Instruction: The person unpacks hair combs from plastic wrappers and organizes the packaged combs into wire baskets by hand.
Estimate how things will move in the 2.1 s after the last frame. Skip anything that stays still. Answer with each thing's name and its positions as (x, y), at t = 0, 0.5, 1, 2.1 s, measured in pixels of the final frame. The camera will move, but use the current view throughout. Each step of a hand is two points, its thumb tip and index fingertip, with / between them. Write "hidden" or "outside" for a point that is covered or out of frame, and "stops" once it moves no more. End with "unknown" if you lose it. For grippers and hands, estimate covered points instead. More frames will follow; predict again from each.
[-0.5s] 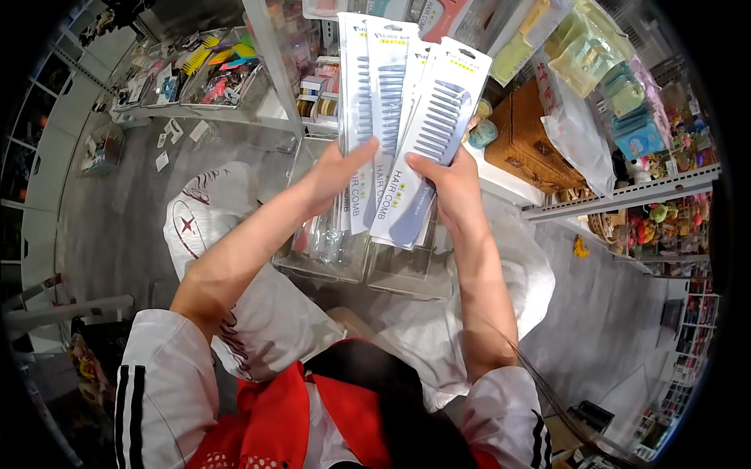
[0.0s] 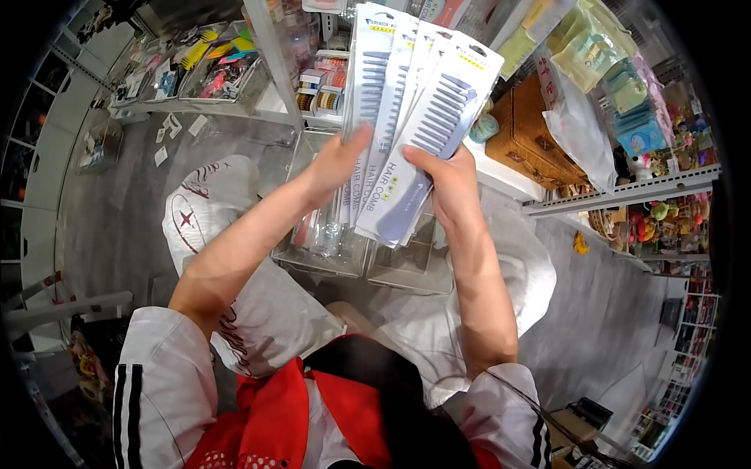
small stack of packaged blue combs: (371, 111) (363, 104) (359, 99) (352, 89)
left hand: (375, 128)/(390, 133) (372, 124)/(383, 121) (373, 134)/(381, 122) (352, 111)/(369, 117)
right hand: (410, 150)/(416, 125) (397, 152)/(404, 128) (404, 152)/(411, 127) (428, 140)/(429, 121)

